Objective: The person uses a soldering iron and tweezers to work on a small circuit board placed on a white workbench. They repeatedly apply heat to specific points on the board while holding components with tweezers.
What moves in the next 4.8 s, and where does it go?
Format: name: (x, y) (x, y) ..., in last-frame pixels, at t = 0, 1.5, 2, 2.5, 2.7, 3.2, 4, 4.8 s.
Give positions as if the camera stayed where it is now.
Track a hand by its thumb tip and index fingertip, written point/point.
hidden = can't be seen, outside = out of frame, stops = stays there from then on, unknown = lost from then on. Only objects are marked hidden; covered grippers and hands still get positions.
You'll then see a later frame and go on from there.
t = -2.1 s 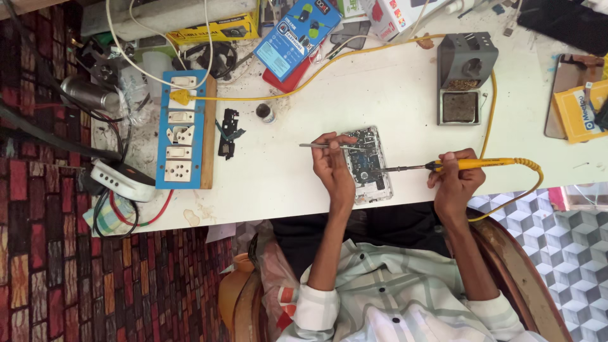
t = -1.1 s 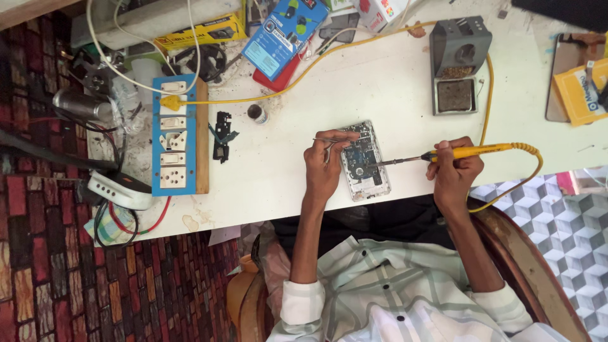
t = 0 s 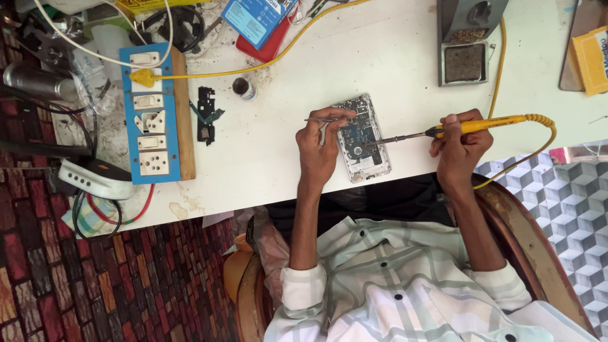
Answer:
yellow soldering iron: (453, 128) (463, 140) (461, 137) (459, 135) (460, 133) stops
left hand: (337, 119)/(340, 115) (337, 122)/(346, 120) (337, 122)/(348, 118) (338, 123)/(349, 119) (340, 122)/(348, 116) (340, 123)/(348, 119) stops
right hand: (453, 115)/(448, 127) (470, 126)/(466, 135) (465, 123)/(461, 132) (464, 121)/(461, 131) stops

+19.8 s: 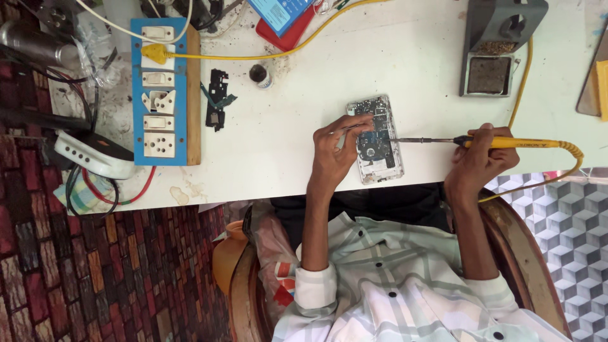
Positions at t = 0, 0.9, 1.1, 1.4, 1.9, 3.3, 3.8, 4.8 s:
yellow soldering iron: (480, 142) (480, 143) (480, 140) (480, 141) (508, 144) (537, 172) (539, 162) (493, 159)
right hand: (489, 122)/(477, 136) (489, 124)/(477, 139) (490, 123)/(475, 138) (488, 123)/(478, 137) (531, 130)/(502, 140) (521, 153)/(533, 161) (544, 146)/(540, 151) (494, 146)/(491, 151)

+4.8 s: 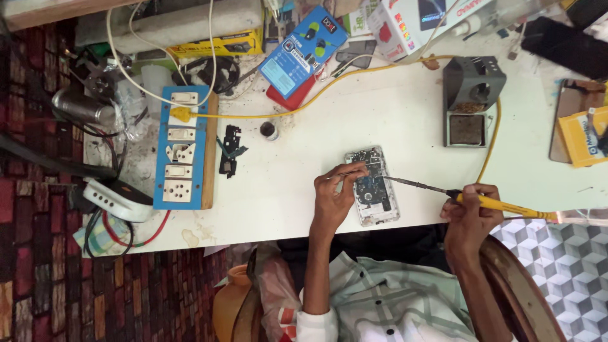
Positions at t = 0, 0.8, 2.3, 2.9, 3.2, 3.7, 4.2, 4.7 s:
yellow soldering iron: (471, 199) (457, 204) (455, 195) stops
right hand: (470, 187)/(469, 192) (458, 192)/(460, 200) (452, 182)/(450, 191) stops

